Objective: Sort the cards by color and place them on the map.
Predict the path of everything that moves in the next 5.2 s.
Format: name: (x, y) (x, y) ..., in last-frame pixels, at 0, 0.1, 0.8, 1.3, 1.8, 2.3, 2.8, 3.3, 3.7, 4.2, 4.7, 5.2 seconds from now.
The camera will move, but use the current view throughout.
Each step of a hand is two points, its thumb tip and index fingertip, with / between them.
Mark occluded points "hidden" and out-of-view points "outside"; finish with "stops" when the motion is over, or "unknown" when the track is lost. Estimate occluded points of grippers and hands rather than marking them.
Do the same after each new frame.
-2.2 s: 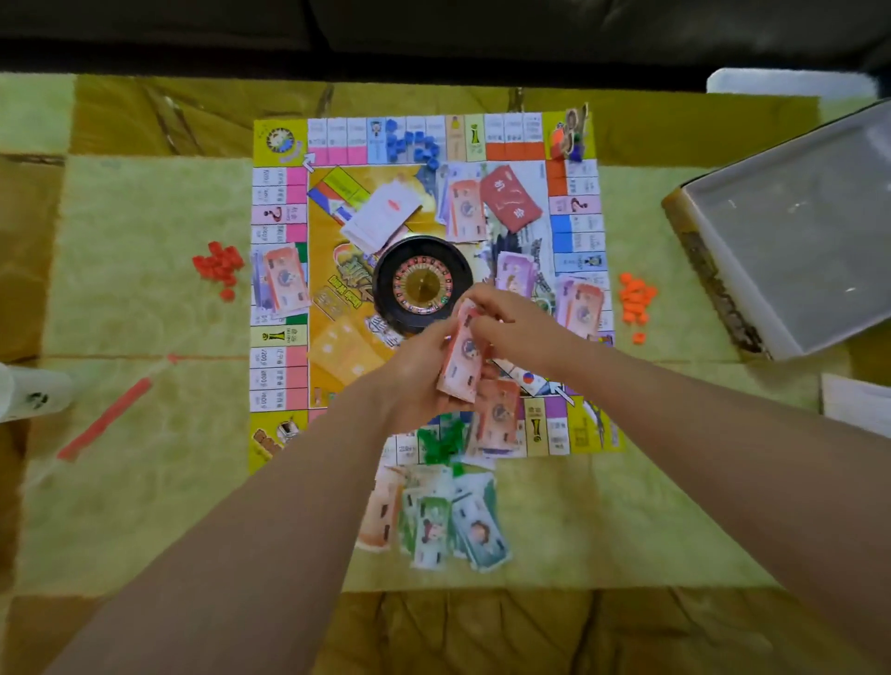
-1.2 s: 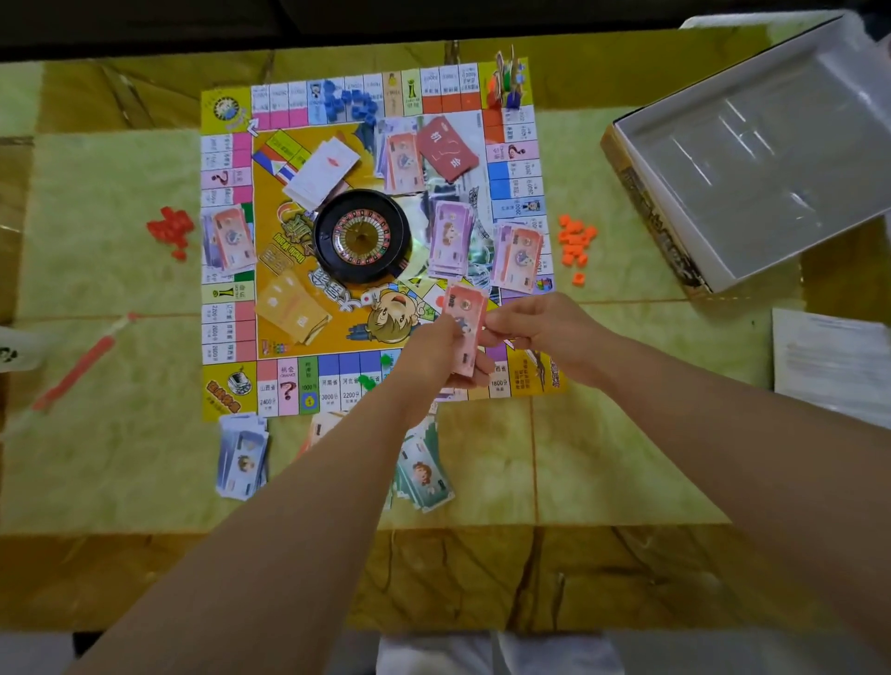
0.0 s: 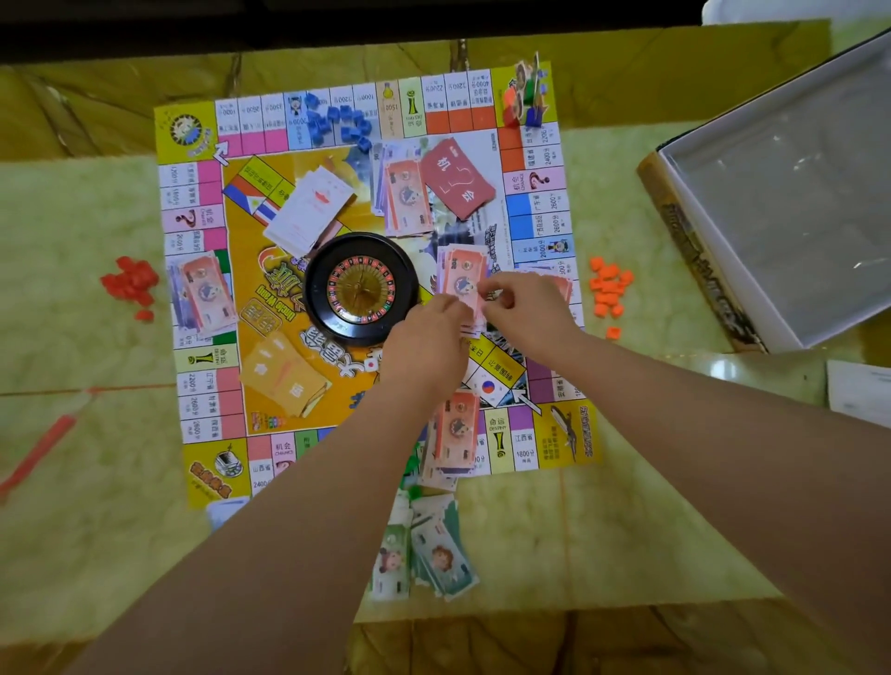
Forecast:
stack of teal play money: (443, 555) (443, 555) (443, 555) (430, 559) (433, 575) (432, 585) (447, 589) (465, 566) (421, 497) (368, 446) (411, 413) (456, 336)
teal play banknote: hidden hidden hidden hidden hidden hidden hidden hidden (470, 488) (457, 426) (460, 429) (464, 433)
left hand: (459, 331)/(468, 306) (454, 340)/(466, 314) (396, 571)/(407, 548) (380, 576)/(392, 556) (386, 578)/(397, 550) (398, 588)/(398, 549) (436, 595)/(436, 551) (465, 560)/(481, 544) (447, 510)/(463, 502) (387, 450)/(401, 445) (430, 421)/(439, 424) (464, 351)/(491, 345)
right hand: (487, 297)/(475, 283) (486, 305)/(474, 291) (434, 556)/(433, 501) (434, 565)/(434, 496) (432, 585)/(446, 518) (433, 583)/(438, 537) (443, 623)/(457, 543) (474, 582)/(483, 561) (476, 502)/(485, 494) (461, 426)/(477, 436) (431, 446)/(440, 449) (551, 321)/(568, 322)

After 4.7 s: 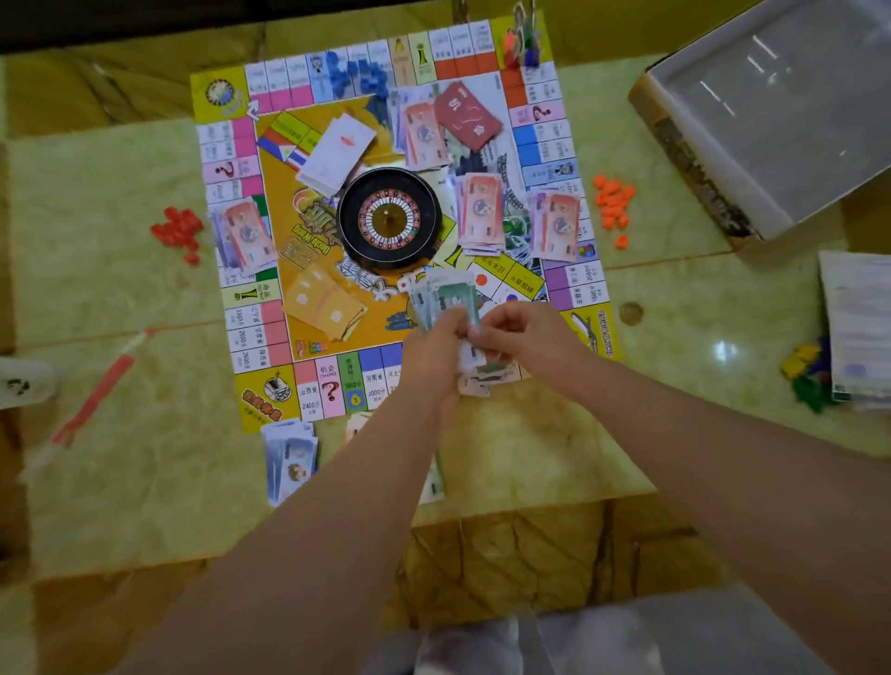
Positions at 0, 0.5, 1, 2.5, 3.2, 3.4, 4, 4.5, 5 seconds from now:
stack of teal play money: (448, 309) (484, 240) (480, 210) (301, 158) (177, 261) (174, 257) (265, 227) (408, 260) (477, 232)
left hand: (466, 314)/(474, 320) (490, 258)/(514, 250) (488, 218)/(479, 228) (318, 164)/(335, 164) (196, 262)/(210, 260) (188, 262)/(220, 258) (298, 254)/(296, 256) (420, 266)/(441, 266) (452, 226)/(471, 236)
right hand: (469, 334)/(477, 339) (564, 232)/(580, 231) (513, 221)/(520, 236) (332, 156)/(342, 165) (248, 219)/(252, 214) (256, 220)/(268, 208) (240, 217)/(273, 227) (420, 228)/(409, 233) (501, 218)/(498, 211)

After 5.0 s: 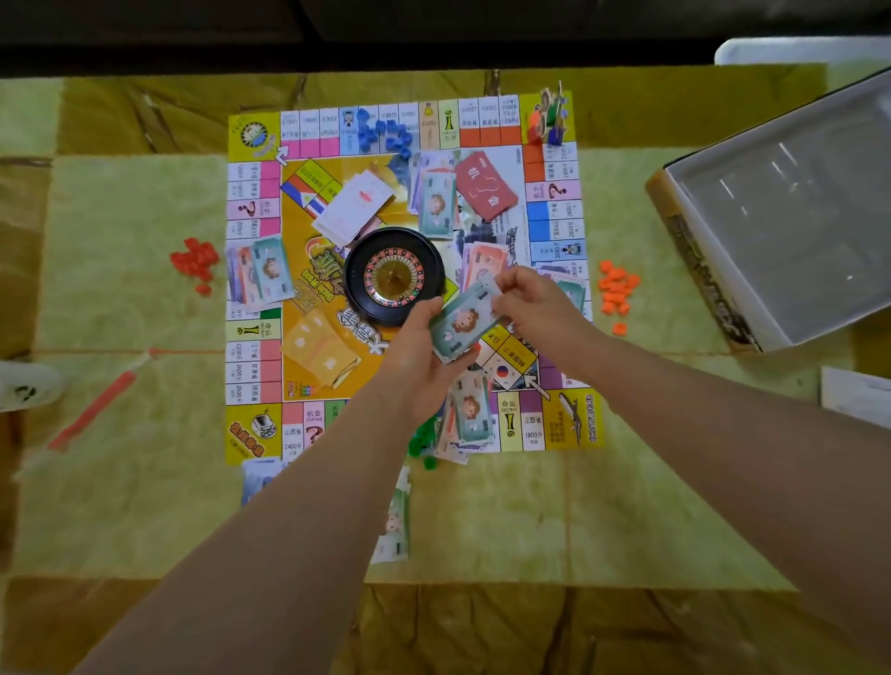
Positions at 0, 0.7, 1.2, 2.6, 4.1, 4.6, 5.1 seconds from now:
stack of teal play money: (466, 319) (486, 280) (482, 275) (480, 283) stops
stack of green play money: (394, 522) (394, 522) (394, 522) (375, 507) (372, 533) (395, 532) (439, 488)
left hand: (446, 305)/(466, 311) (476, 293)/(480, 289) (467, 314)/(474, 284) (325, 518)/(343, 509) (353, 551)/(343, 493) (387, 532)/(381, 508) (436, 488)/(416, 461)
right hand: (496, 301)/(492, 297) (496, 297)/(499, 294) (491, 283)/(505, 272) (377, 526)/(377, 463) (360, 545)/(379, 490) (375, 564)/(390, 504) (444, 505)/(446, 494)

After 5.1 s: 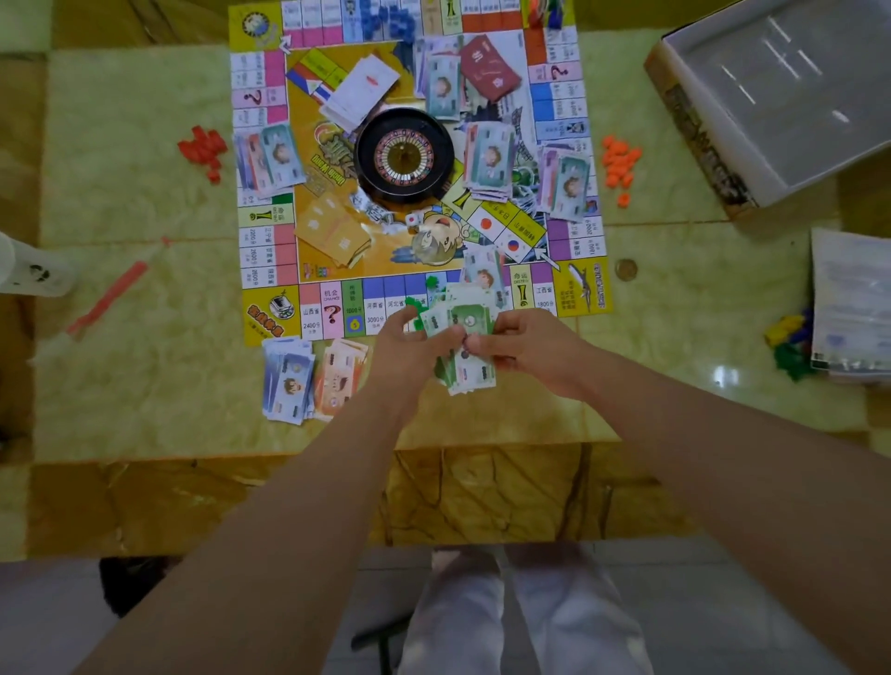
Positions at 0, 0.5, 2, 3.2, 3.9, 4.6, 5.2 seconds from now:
stack of green play money: (461, 341) (485, 300) (502, 168) (400, 62) (369, 76) (220, 174) (240, 179)
green play banknote: hidden hidden (538, 186) (560, 170) stops
green play banknote: hidden hidden hidden (467, 67) (447, 83) stops
green play banknote: hidden hidden hidden hidden hidden (294, 155) (274, 154)
left hand: (460, 328)/(437, 318) (487, 299)/(497, 291) (521, 178)/(510, 201) (413, 88)/(427, 92) (394, 73)/(373, 116) (248, 190)/(269, 181) (264, 180)/(285, 192)
right hand: (468, 345)/(468, 345) (490, 308)/(506, 299) (544, 188)/(542, 197) (466, 75)/(476, 83) (391, 93)/(403, 103) (297, 157)/(308, 150) (265, 154)/(240, 146)

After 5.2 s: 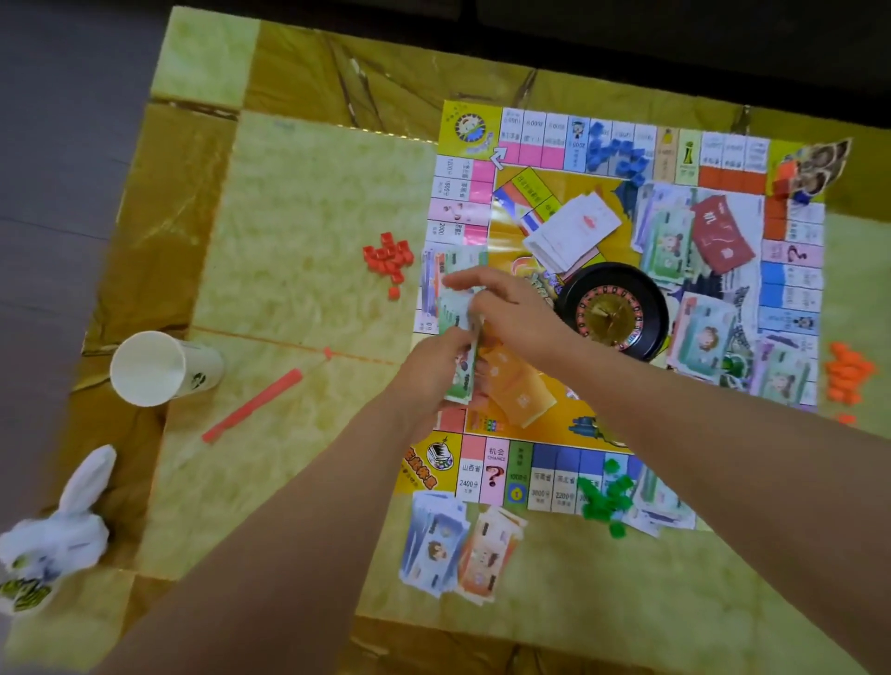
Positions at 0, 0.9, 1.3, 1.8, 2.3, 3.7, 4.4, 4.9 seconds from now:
stack of green play money: (461, 348) (746, 455) (793, 469) (746, 401) (720, 339) (706, 340) stops
stack of orange play money: (489, 554) (489, 554) (489, 554) (489, 554) (489, 554) (489, 554) (477, 555) (470, 566)
left hand: (470, 334)/(489, 351) (748, 432)/(761, 475) (797, 494)/(811, 512) (742, 420)/(780, 439) (714, 369)/(718, 346) (464, 568)/(463, 548) (433, 569)/(448, 547) (429, 568)/(446, 546)
right hand: (473, 301)/(446, 284) (760, 400)/(738, 401) (779, 419)/(773, 425) (773, 399)/(754, 385) (736, 334)/(733, 343) (540, 569)/(539, 547) (482, 564)/(503, 518) (480, 559)/(485, 523)

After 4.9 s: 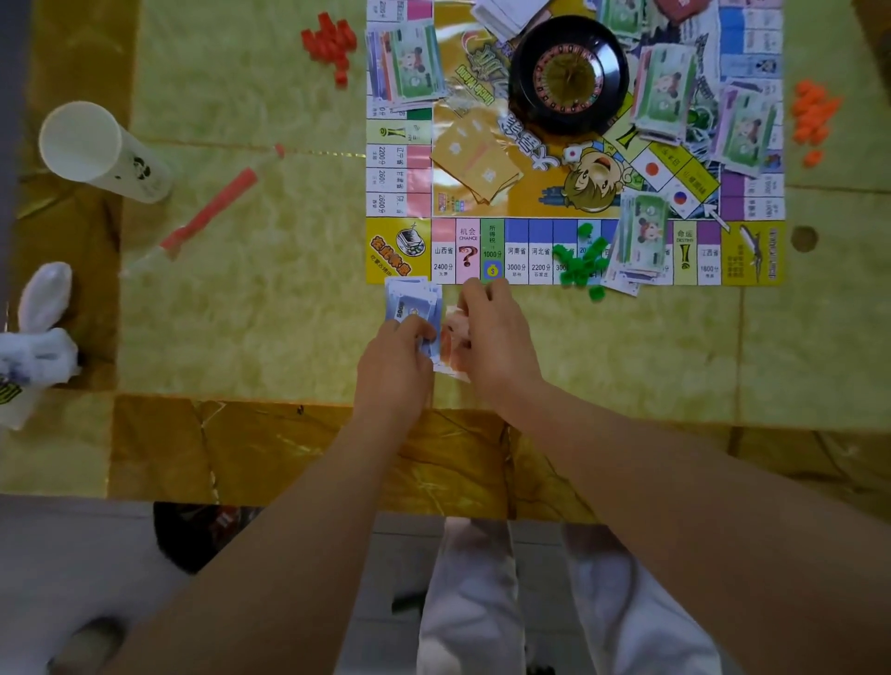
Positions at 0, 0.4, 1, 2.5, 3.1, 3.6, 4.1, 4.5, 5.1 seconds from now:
stack of orange play money: (454, 342) (496, 334) (590, 281) (700, 139) (729, 112) (642, 6) outside outside (341, 63)
orange play banknote: hidden hidden hidden (872, 58) (889, 22) (889, 22) hidden hidden hidden
orange play banknote: hidden hidden hidden hidden hidden (689, 8) (614, 0) outside outside
left hand: (413, 348)/(428, 331) (438, 333)/(444, 325) (588, 294)/(597, 285) (706, 159)/(710, 154) (732, 140)/(752, 120) (639, 46)/(665, 33) outside outside (353, 76)/(369, 75)
right hand: (463, 338)/(464, 301) (490, 353)/(513, 291) (608, 280)/(613, 280) (766, 139)/(778, 139) (740, 116)/(741, 126) outside/(717, 7) outside outside (430, 46)/(428, 37)

